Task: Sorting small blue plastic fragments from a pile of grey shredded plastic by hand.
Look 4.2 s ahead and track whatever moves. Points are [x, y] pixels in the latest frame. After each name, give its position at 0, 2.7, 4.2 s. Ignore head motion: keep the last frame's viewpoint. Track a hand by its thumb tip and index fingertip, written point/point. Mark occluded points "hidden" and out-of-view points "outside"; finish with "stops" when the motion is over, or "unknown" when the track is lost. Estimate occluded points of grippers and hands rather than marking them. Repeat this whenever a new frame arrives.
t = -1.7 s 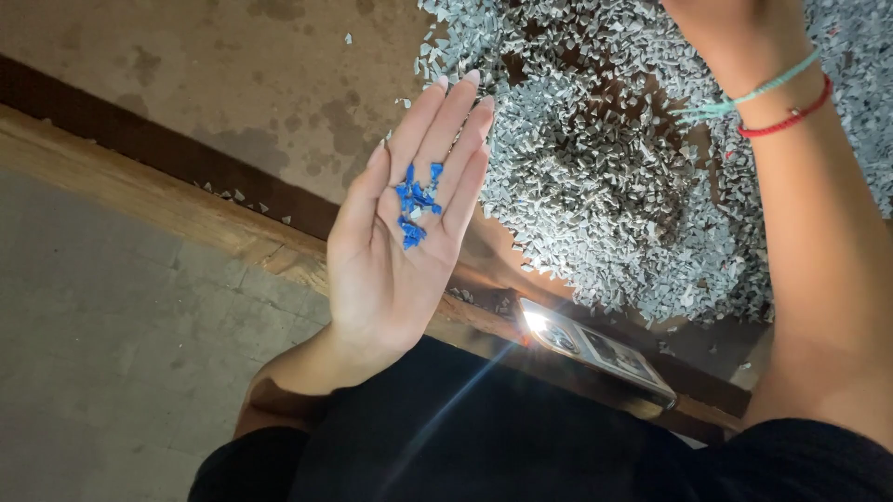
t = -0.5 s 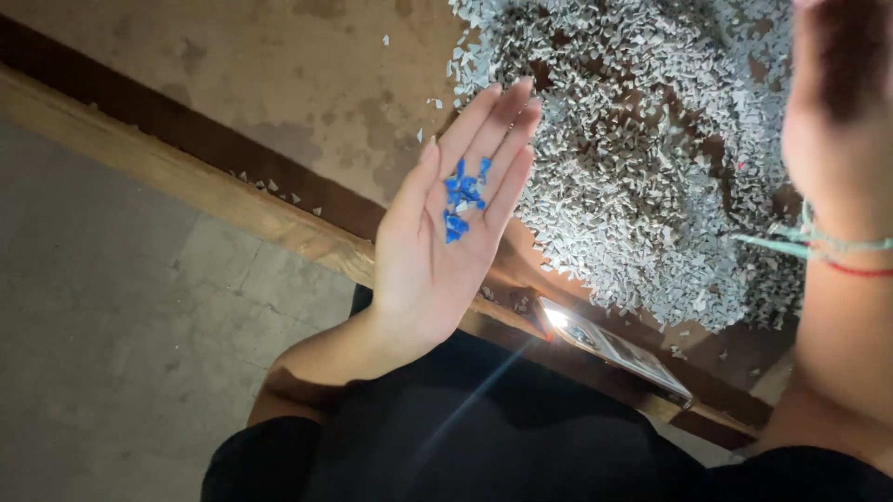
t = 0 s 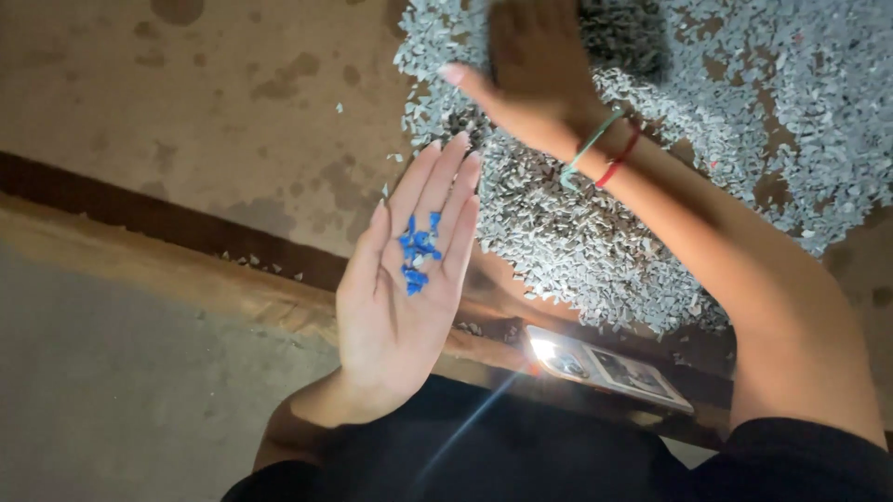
right hand: [443, 65]/outside [663, 10]/[656, 7] [613, 27]/[618, 13]

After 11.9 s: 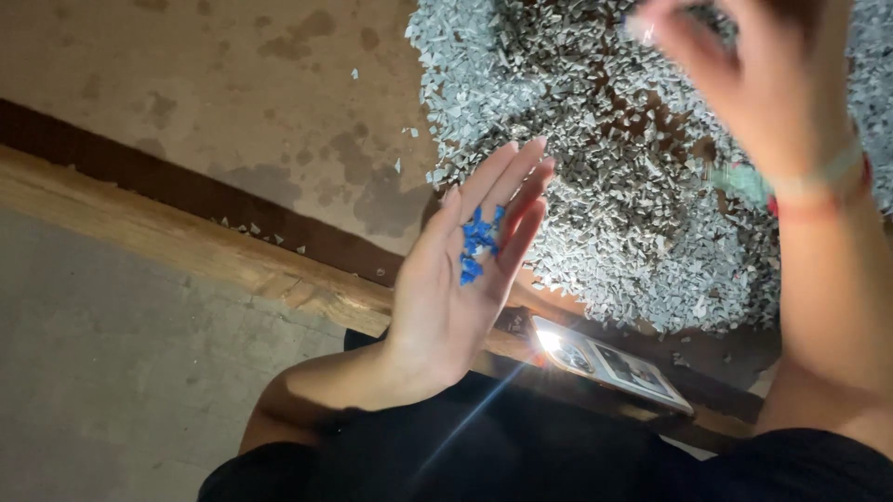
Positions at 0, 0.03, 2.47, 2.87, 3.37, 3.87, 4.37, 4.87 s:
handful of blue plastic fragments: [479, 243] [480, 242] [486, 244] [394, 204] [261, 154] [203, 132] [214, 146] [216, 148]
smartphone with flashlight on: [611, 365] [611, 365] [611, 365] [609, 358] [604, 319] [876, 188] [839, 192] [731, 190]
left hand: [459, 190]/[516, 145] [461, 191]/[518, 146] [465, 193]/[524, 150] [367, 152]/[406, 96] [212, 93]/[234, 3] [148, 74]/[153, 1] [155, 89]/[166, 21] [159, 93]/[175, 24]

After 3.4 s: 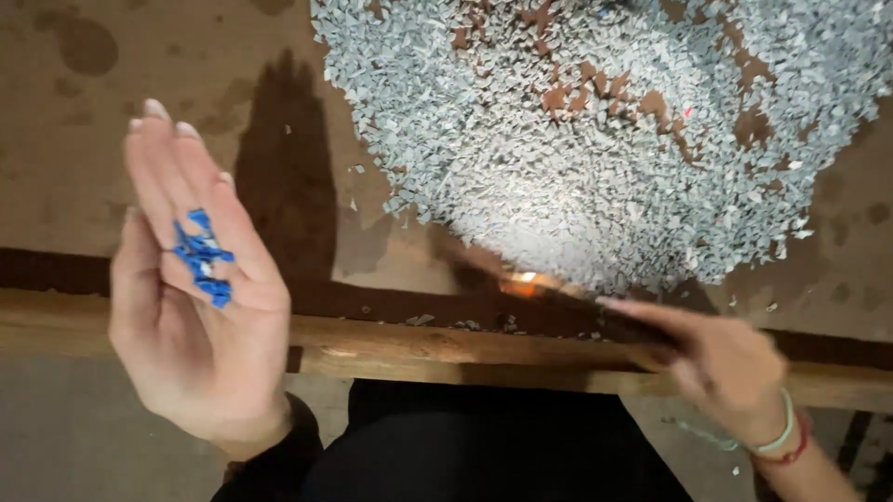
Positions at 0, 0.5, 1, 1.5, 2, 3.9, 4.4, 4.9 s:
handful of blue plastic fragments: [202, 257] [149, 246] [163, 255] [166, 255] [140, 260] [192, 269] [186, 269] [260, 264]
smartphone with flashlight on: [593, 303] [833, 106] [796, 121] [684, 150] [439, 306] [458, 326] stops
left hand: [136, 220]/[135, 129] [79, 213]/[68, 141] [92, 221]/[85, 155] [98, 222]/[95, 154] [71, 230]/[47, 162] [129, 235]/[130, 165] [117, 237]/[123, 168] [207, 204]/[258, 146]
right hand: [664, 334]/[642, 302] [874, 144]/[823, 109] [836, 161]/[795, 128] [717, 213]/[742, 170] [496, 331]/[456, 302] unknown

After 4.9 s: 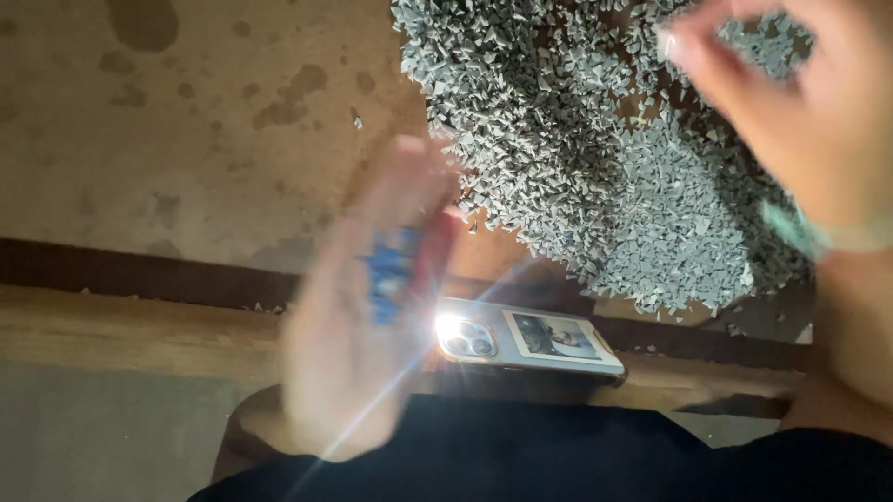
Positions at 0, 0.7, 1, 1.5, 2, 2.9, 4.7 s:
handful of blue plastic fragments: [391, 273] [523, 325] [521, 317] [498, 303] [363, 268] [332, 294] [337, 310]
left hand: [346, 204]/[390, 142] [526, 259]/[590, 228] [519, 254]/[587, 222] [483, 241]/[554, 209] [320, 212]/[363, 157] [271, 260]/[300, 229] [273, 279]/[311, 223]
right hand: [666, 42]/outside [532, 388]/[527, 390] [577, 391]/[505, 390] [571, 373]/[514, 346] unknown

